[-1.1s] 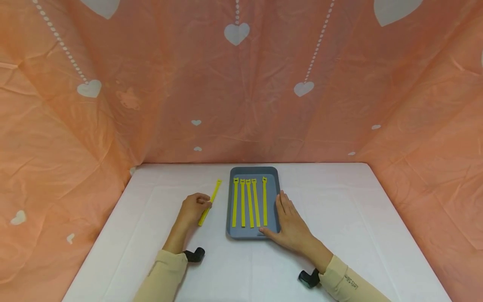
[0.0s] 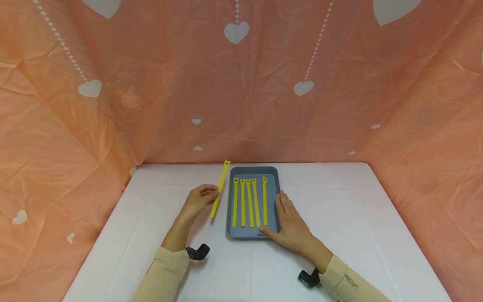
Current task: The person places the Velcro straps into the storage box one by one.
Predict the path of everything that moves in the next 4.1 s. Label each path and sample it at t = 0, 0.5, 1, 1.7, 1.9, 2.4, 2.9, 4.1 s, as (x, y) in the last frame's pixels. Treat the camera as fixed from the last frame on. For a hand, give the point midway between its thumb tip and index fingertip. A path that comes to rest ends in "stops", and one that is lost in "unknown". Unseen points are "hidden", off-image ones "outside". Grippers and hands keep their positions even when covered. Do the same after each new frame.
yellow Velcro strap: (220, 190) (237, 189) (248, 193) (261, 196) (263, 198) (270, 199) (273, 201) (273, 203)
left hand: (216, 192) (233, 191) (245, 194) (258, 197) (261, 198) (268, 200) stops

